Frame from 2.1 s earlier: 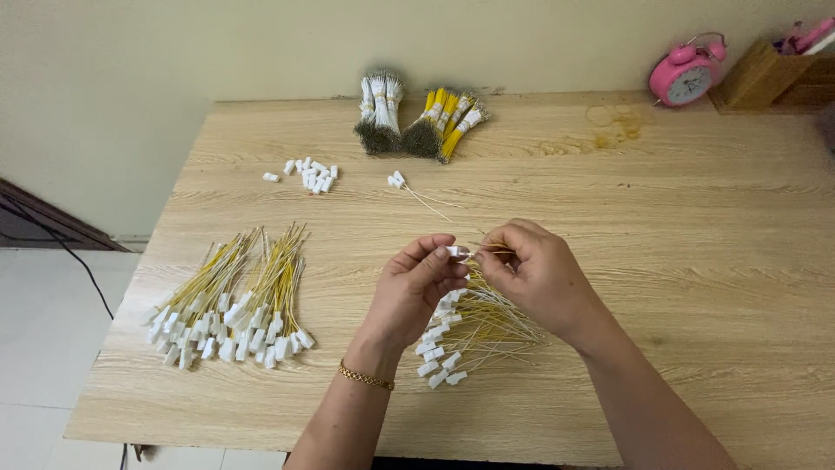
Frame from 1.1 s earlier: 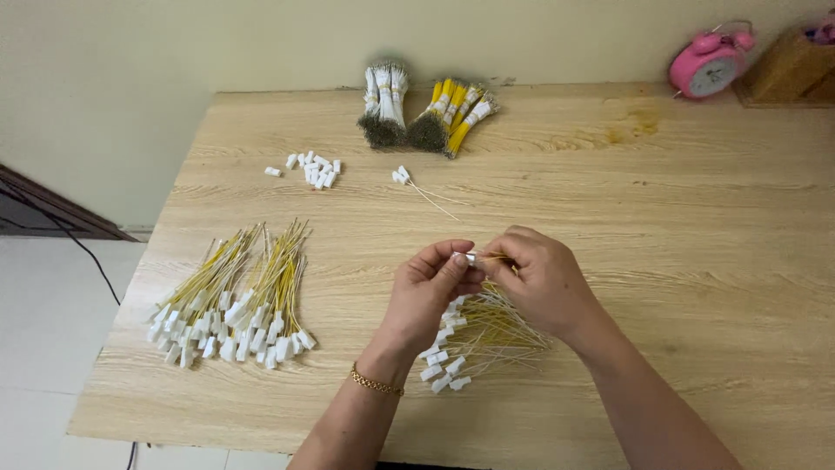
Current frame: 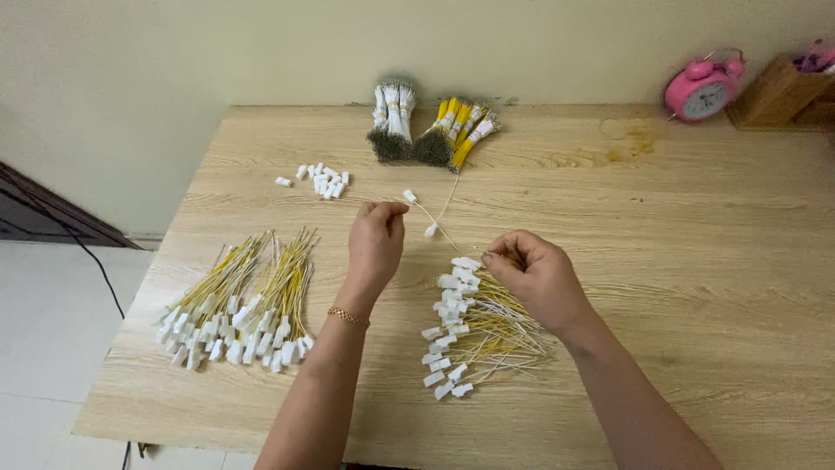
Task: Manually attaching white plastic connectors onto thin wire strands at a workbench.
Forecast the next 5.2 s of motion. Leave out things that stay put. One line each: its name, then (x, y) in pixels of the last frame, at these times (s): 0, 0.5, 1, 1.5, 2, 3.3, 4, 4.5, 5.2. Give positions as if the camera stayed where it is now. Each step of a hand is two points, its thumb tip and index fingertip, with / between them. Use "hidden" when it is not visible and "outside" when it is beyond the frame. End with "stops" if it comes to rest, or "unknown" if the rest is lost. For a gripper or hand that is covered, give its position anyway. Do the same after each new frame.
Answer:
white connector with wire: (431, 230) (430, 225) (423, 250) (448, 284) (462, 282) hidden hidden hidden hidden
white connector with wire: (410, 197) (410, 197) (410, 197) (410, 197) (410, 197) (385, 208) (456, 290) (463, 295) (466, 297)
left hand: (399, 216)/(404, 211) (432, 232)/(422, 225) (422, 251)/(420, 243) (428, 273)/(444, 268) (443, 271)/(455, 269) (391, 209)/(392, 203) (446, 291)/(450, 280) (448, 292)/(459, 282) (452, 292)/(463, 287)
right hand: (488, 260)/(489, 262) (499, 274)/(492, 268) (479, 277)/(475, 274) (473, 284)/(473, 282) (482, 283)/(486, 282) (502, 260)/(505, 258) (479, 295)/(483, 287) (477, 302)/(480, 292) (476, 306)/(479, 294)

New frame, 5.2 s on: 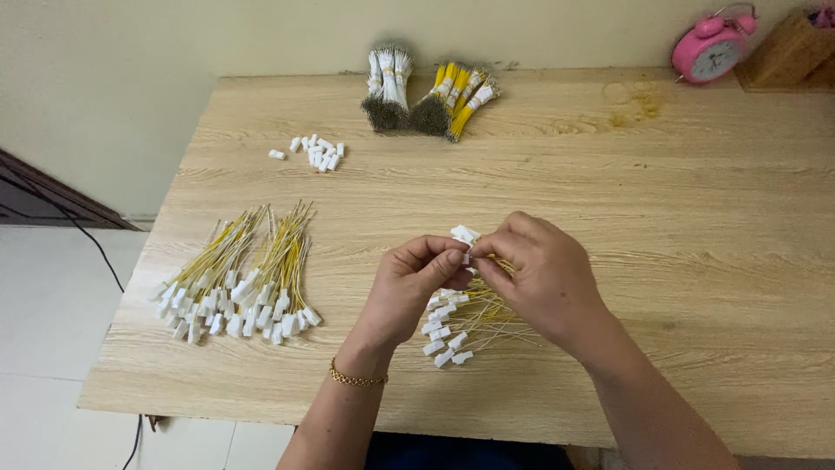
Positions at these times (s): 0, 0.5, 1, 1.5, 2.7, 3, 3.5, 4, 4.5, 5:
small bunch of wires with connectors: (470, 312) (470, 312) (470, 312) (472, 295) (460, 285) (272, 227) (221, 281) hidden hidden hidden
large pile of wires with connectors: (240, 281) (240, 281) (240, 281) (240, 281) (240, 281) (239, 282) (263, 288) (254, 292) (251, 274) (251, 274)
heap of loose white connectors: (320, 151) (320, 151) (320, 151) (320, 151) (320, 151) (320, 151) (320, 151) (320, 151) (320, 151) (349, 167)
left hand: (452, 254)/(463, 249) (455, 247)/(466, 247) (475, 251)/(474, 244) (476, 399)/(428, 288) (274, 307)/(188, 275) (293, 318)/(253, 289) (180, 320)/(96, 310) (204, 257)/(174, 241) (286, 184)/(250, 149) (352, 143)/(339, 135)
right hand: (476, 265)/(479, 253) (481, 254)/(486, 251) (484, 259)/(491, 243) (487, 349)/(495, 239) (483, 294)/(454, 233) (312, 240)/(262, 169) (227, 264)/(182, 272) (275, 289)/(284, 238) (325, 251)/(342, 212) (405, 222)/(416, 190)

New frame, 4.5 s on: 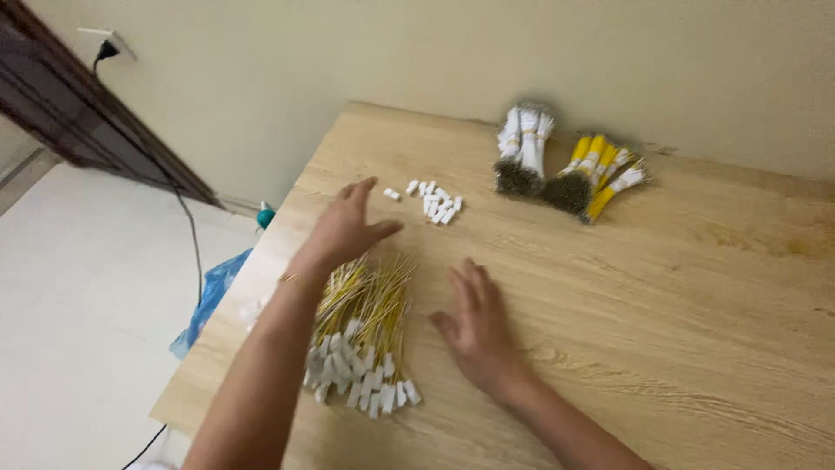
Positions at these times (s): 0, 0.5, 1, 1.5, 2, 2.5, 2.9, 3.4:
heap of loose white connectors: (436, 201) (464, 222) (493, 244) (524, 268) (519, 291) (530, 296) stops
banded bundle of white wires: (528, 145) (528, 145) (523, 126) (520, 134) (614, 131) (575, 367) (605, 405) (607, 400)
left hand: (399, 225)/(369, 178) (470, 189)/(455, 175) (542, 269)/(535, 245) (545, 297)/(538, 258) (531, 302)/(511, 256) (586, 375)/(595, 370) (611, 422)/(624, 399) (616, 429)/(626, 370)
right hand: (431, 317)/(452, 270) (519, 297)/(537, 263) (513, 131)/(526, 132) (509, 141)/(524, 139) (624, 143)/(606, 136) (575, 392)/(569, 376) (630, 418)/(628, 404) (621, 410)/(624, 402)

